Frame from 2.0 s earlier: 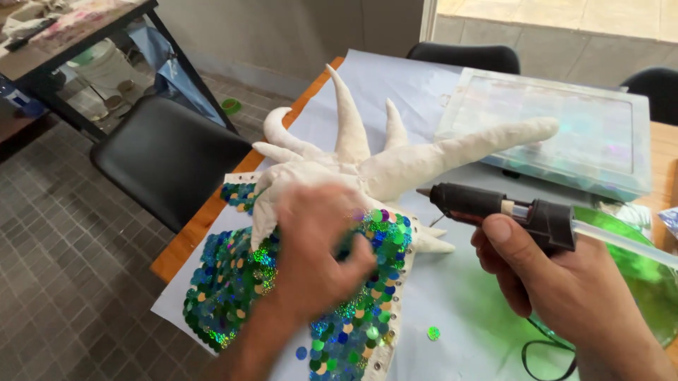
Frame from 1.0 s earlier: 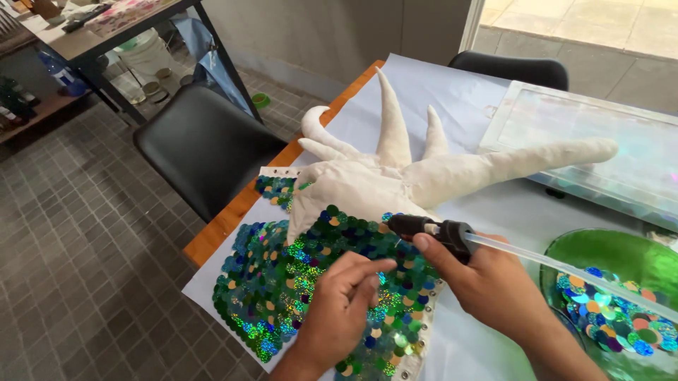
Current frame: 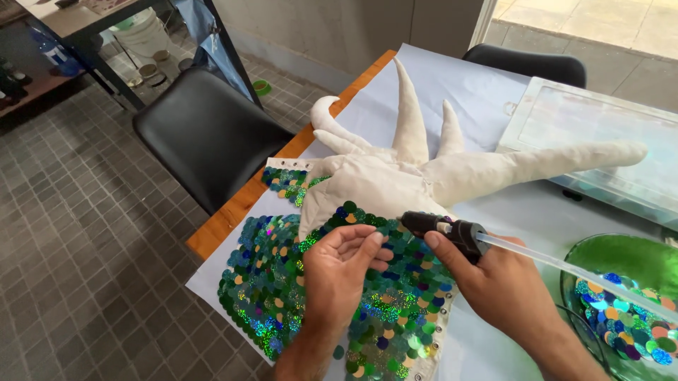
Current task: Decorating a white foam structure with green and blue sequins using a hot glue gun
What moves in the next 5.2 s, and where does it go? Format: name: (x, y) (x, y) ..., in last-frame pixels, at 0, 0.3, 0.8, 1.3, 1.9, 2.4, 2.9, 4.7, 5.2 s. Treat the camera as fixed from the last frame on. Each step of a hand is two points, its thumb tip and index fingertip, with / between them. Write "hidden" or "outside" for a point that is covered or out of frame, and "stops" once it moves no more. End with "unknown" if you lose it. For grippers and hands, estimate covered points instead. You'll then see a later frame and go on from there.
black hot glue gun: (445, 231) (447, 229) (463, 226) (473, 228) (494, 233) (513, 233) (510, 234) (664, 234) outside
green glitter sequin: (382, 236) (389, 228) (399, 221) (401, 216) (396, 216) (396, 216) hidden hidden hidden
left hand: (381, 237)/(379, 233) (388, 232)/(386, 228) (396, 224)/(392, 219) (397, 216)/(387, 222) (379, 208)/(365, 214) (398, 222)/(397, 208) (395, 211)/(389, 210) outside (622, 346)/(628, 351)
right hand: (432, 243)/(478, 279) (434, 239)/(477, 273) (450, 232)/(489, 300) (461, 233)/(495, 294) (487, 239)/(492, 293) (503, 240)/(503, 294) (501, 241)/(503, 295) (657, 243)/(627, 300) outside

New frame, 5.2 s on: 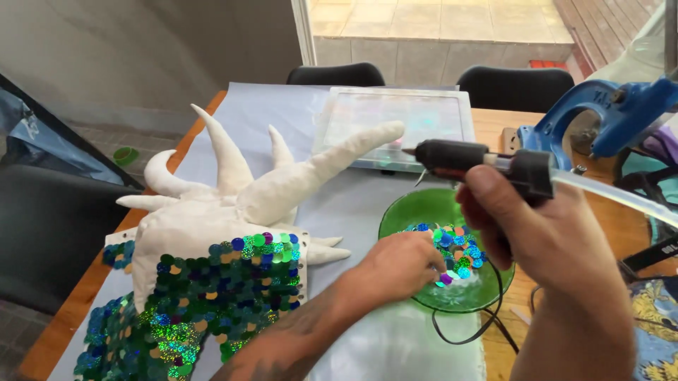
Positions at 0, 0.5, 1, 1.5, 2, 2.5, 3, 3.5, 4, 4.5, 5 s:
black hot glue gun: (484, 166) (473, 152) (462, 171) (374, 210) (344, 240) (341, 242) (311, 256) (335, 232) (331, 248) (328, 250) (326, 256)
purple sequin: hidden hidden (425, 282) (356, 337) (347, 352) stops
gold sequin: hidden hidden hidden hidden hidden hidden (277, 309) (285, 294) (270, 298) (260, 323) (254, 327)
left hand: (435, 274)/(443, 276) (437, 263)/(446, 268) (418, 278)/(415, 280) (350, 341)/(349, 337) (321, 318)/(306, 314) (348, 348)/(345, 359) (279, 303)/(300, 360) outside/(350, 335) (279, 304)/(287, 300) (271, 323)/(276, 328) (264, 329)/(271, 334)
right hand: (477, 171)/(469, 209) (477, 161)/(454, 183) (456, 171)/(445, 203) (369, 219)/(415, 283) (318, 283)/(333, 273) (322, 273)/(332, 271) (287, 302)/(307, 283) (297, 279)/(309, 265) (287, 285)/(303, 272) (287, 286)/(309, 268) (282, 292)/(300, 266)

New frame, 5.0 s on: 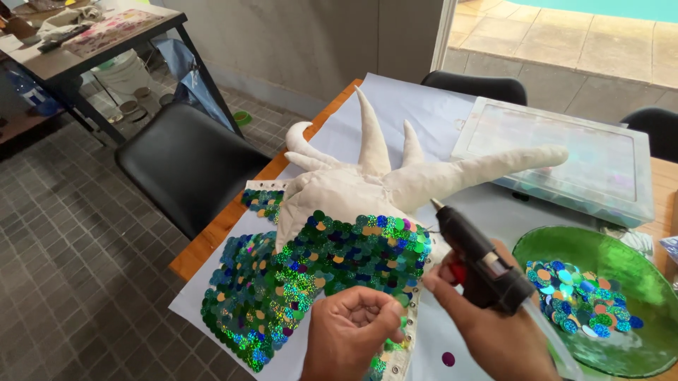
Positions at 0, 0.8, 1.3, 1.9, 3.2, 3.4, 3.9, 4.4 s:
black hot glue gun: (482, 260) (392, 227) (391, 224) (408, 224) (496, 228) (504, 230) (430, 234) (383, 220)
purple sequin: (448, 359) (448, 359) (448, 359) (448, 359) (448, 359) (449, 356) (384, 278) (335, 225)
gold sequin: (403, 301) (348, 231) (350, 227) (354, 220) stops
left hand: (401, 306)/(405, 313) (346, 233)/(346, 237) (347, 229)/(347, 236) (351, 226)/(353, 231) (455, 368)/(451, 348) (449, 363)/(448, 354) (387, 288)/(381, 274) (331, 228)/(334, 229)
right hand: (426, 279)/(450, 261) (381, 227)/(414, 268) (377, 228)/(415, 259) (398, 224)/(422, 294) (489, 230)/(474, 277) (496, 231)/(483, 277) (418, 235)/(464, 317) (407, 250)/(370, 221)

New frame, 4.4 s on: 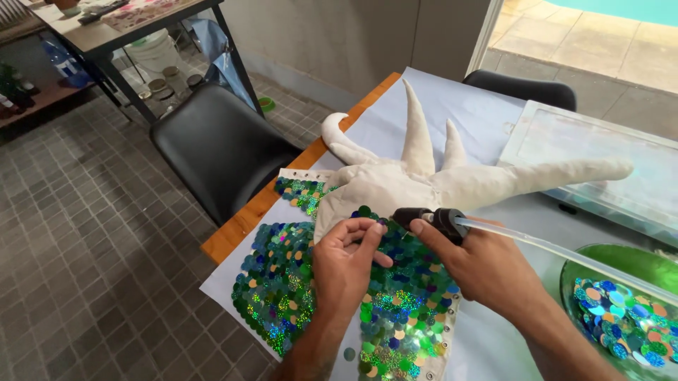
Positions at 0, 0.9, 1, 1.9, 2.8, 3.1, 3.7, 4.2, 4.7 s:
black hot glue gun: (431, 221) (465, 228) (475, 231) (566, 243) outside outside outside outside outside
handful of mixed sequins: hidden hidden hidden hidden hidden (641, 314) (619, 305) (528, 353) (504, 371)
left hand: (379, 225)/(379, 227) (387, 220)/(384, 217) (387, 220)/(386, 219) (390, 216)/(373, 234) (388, 216)/(378, 241) (580, 323)/(578, 313) (604, 293)/(622, 309) (529, 359)/(535, 359) (491, 365)/(516, 339)
right hand: (454, 255)/(417, 222) (453, 230)/(502, 313) (462, 231)/(503, 319) (562, 238)/(542, 305) outside/(674, 278) outside outside outside outside

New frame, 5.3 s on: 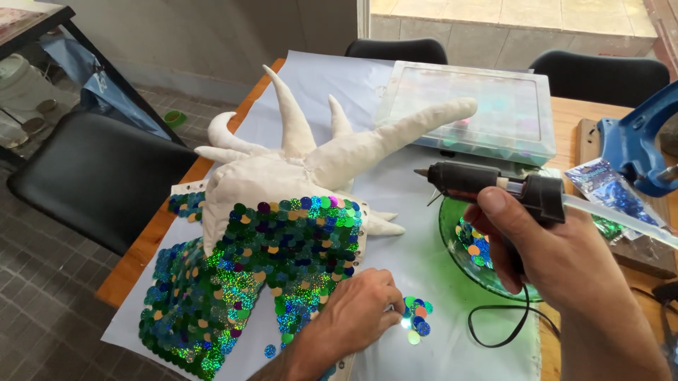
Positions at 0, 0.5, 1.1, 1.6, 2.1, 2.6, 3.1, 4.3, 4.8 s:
black hot glue gun: (496, 188) (489, 189) (484, 190) (329, 210) (271, 191) (266, 189) (320, 199) (403, 204) (422, 200)
dark blue sequin: hidden hidden (398, 301) (267, 257) (222, 218) (223, 214) (230, 212) (236, 210) (238, 209)
left hand: (401, 315)/(399, 315) (394, 312)/(401, 300) (399, 301)/(390, 308) (276, 256)/(269, 239) (237, 218)/(243, 215) (239, 214)/(245, 209) (246, 211)/(249, 208) (252, 210)/(231, 213) (255, 211)/(233, 216)
right hand: (489, 191)/(459, 196) (480, 194)/(468, 229) (474, 193)/(446, 204) (316, 218)/(354, 254) (254, 202)/(286, 207) (248, 199)/(286, 206) (310, 200)/(339, 254) (396, 202)/(390, 243) (413, 198)/(398, 220)

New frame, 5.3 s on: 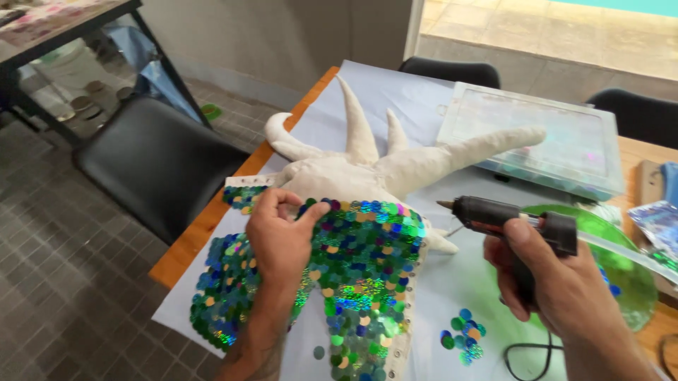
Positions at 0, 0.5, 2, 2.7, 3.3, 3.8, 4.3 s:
black hot glue gun: (514, 222) (543, 218) (342, 187) (366, 193) (380, 198) (399, 214) (407, 225)
dark green sequin: hidden (448, 326) (311, 212) (313, 210) (315, 203) stops
left hand: (327, 205)/(299, 205) (454, 329)/(450, 318) (307, 215)/(294, 206) (312, 208)/(282, 213) (315, 205)/(283, 204) (286, 189)/(265, 182) (314, 207)/(316, 194)
right hand: (513, 220)/(487, 253) (543, 220)/(507, 247) (323, 188)/(369, 215) (352, 188)/(383, 230) (365, 200)/(393, 245) (390, 213)/(414, 267) (397, 223)/(417, 282)

